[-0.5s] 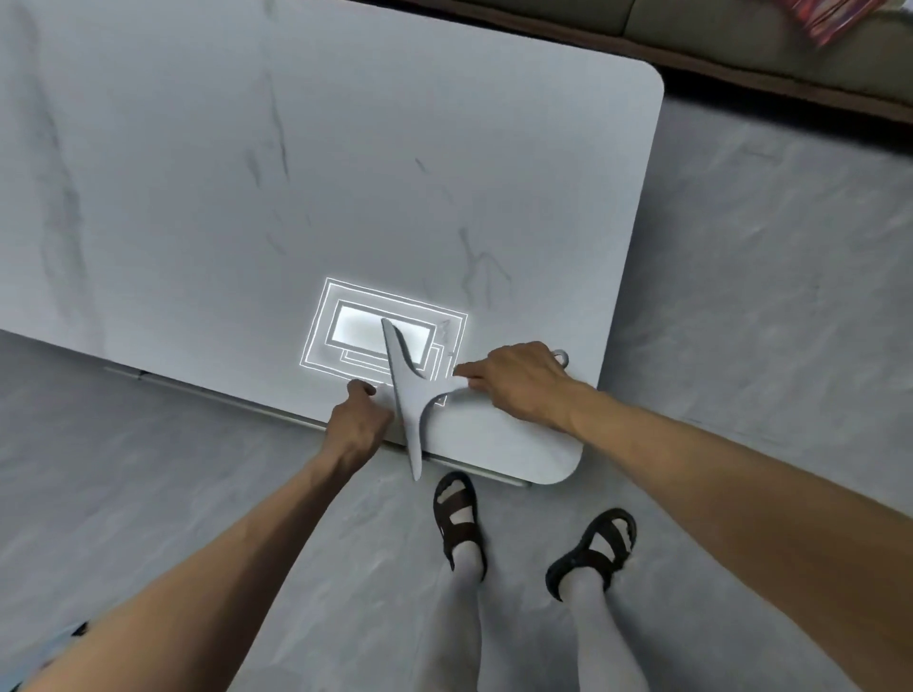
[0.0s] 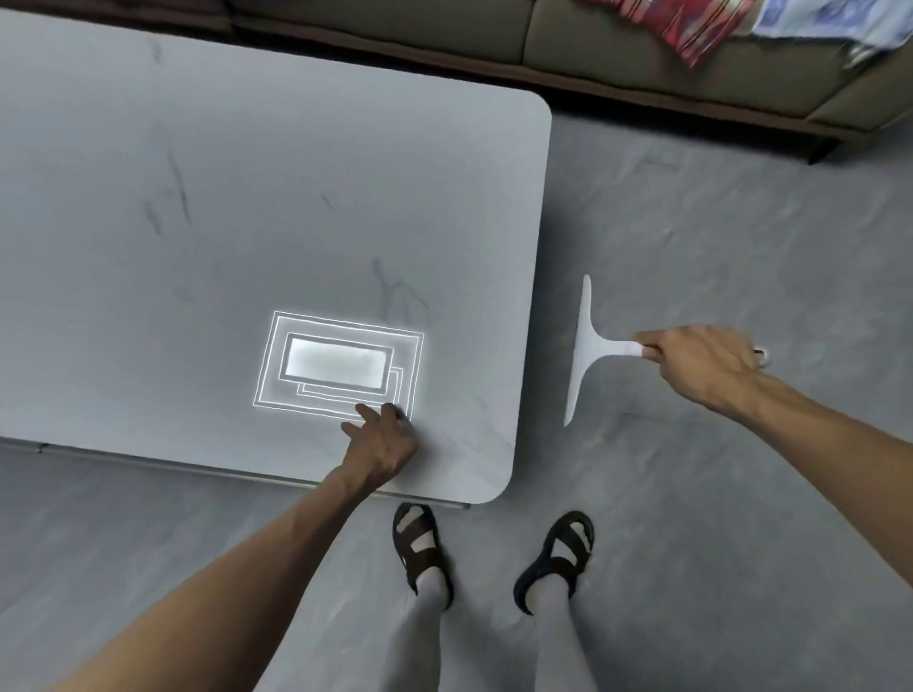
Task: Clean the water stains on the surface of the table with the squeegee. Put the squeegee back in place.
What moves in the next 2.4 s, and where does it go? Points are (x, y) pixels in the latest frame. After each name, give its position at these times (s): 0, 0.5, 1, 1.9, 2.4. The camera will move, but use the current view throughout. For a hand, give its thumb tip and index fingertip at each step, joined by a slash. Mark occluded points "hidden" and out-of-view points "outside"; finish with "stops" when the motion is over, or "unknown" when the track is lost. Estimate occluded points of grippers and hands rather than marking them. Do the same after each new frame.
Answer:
white squeegee: (602, 348) (533, 303) (203, 260) hidden outside
left hand: (404, 436)/(395, 416) (353, 440)/(354, 448) unknown
right hand: (655, 345)/(639, 351) (580, 338)/(574, 360) (234, 636)/(206, 596) unknown

